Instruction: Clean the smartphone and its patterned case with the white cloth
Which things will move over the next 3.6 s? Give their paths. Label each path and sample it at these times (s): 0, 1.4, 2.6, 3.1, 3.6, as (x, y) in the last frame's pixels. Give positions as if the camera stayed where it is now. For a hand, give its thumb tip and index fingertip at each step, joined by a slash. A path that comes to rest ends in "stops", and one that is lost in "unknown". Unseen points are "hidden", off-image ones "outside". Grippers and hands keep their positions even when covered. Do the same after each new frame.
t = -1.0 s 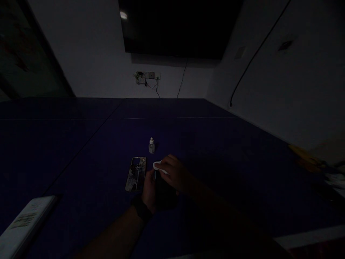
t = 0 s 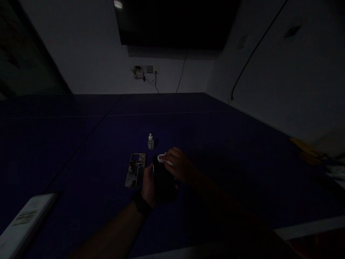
white cloth: (162, 158) (158, 155) (154, 161) (153, 160) (157, 159)
left hand: (155, 162)/(168, 168) (155, 163)/(166, 166) (154, 163)/(162, 160) stops
right hand: (161, 164)/(155, 162) (163, 164)/(153, 161) (161, 173)/(151, 166) stops

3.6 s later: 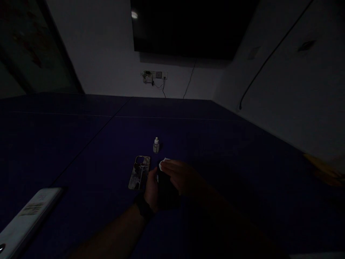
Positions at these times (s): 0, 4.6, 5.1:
white cloth: (163, 163) (157, 171) (160, 172)
right hand: (166, 176)/(156, 171) (166, 180)/(154, 177) (168, 180)/(158, 178)

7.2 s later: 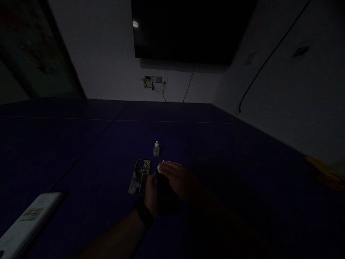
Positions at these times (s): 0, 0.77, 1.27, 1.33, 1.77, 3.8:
white cloth: (161, 166) (157, 168) (163, 175) (161, 178) (158, 169) (159, 175)
left hand: (158, 171)/(165, 170) (157, 171)/(159, 165) (156, 169)/(165, 171) (155, 169)/(163, 171) unknown
right hand: (167, 175)/(156, 171) (163, 177)/(153, 174) (170, 184)/(160, 182) (167, 188)/(157, 186) (165, 178)/(153, 173) (166, 186)/(155, 182)

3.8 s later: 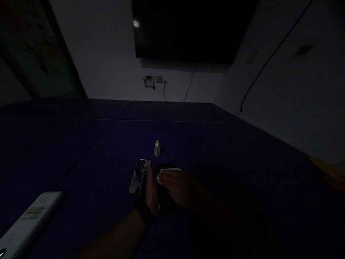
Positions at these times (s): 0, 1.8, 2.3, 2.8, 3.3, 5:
white cloth: (160, 176) (164, 166) (167, 174) (159, 170) (166, 166) (159, 173)
left hand: (151, 167)/(164, 167) (155, 168)/(173, 172) (153, 167)/(171, 169) (155, 168)/(166, 163) (155, 168)/(172, 172) (157, 168)/(169, 169)
right hand: (166, 186)/(156, 182) (172, 176)/(160, 169) (172, 183)/(162, 180) (169, 182)/(155, 174) (175, 179)/(161, 169) (168, 187)/(154, 179)

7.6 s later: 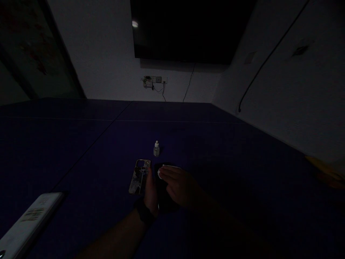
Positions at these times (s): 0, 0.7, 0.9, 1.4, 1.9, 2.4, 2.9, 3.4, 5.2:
white cloth: (161, 172) (168, 171) (165, 173) (163, 166) (166, 171) (161, 169) (169, 170) (161, 171) (164, 174)
right hand: (169, 182)/(155, 175) (173, 178)/(165, 175) (170, 183)/(161, 179) (172, 178)/(157, 169) (173, 180)/(162, 176) (171, 180)/(157, 172) (175, 179)/(166, 175) (171, 181)/(157, 175) (172, 184)/(160, 180)

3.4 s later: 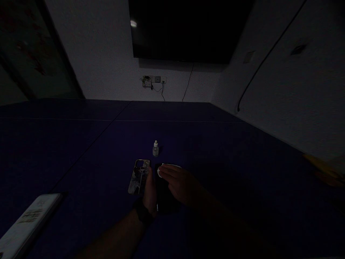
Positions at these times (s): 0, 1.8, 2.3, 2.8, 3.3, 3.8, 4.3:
white cloth: (160, 170) (163, 174) (169, 167) (167, 164) (161, 169) (166, 184) (166, 185)
right hand: (170, 180)/(157, 175) (172, 184)/(159, 179) (177, 176)/(166, 171) (175, 174)/(164, 168) (172, 181)/(158, 174) (170, 190)/(163, 189) (168, 190)/(165, 190)

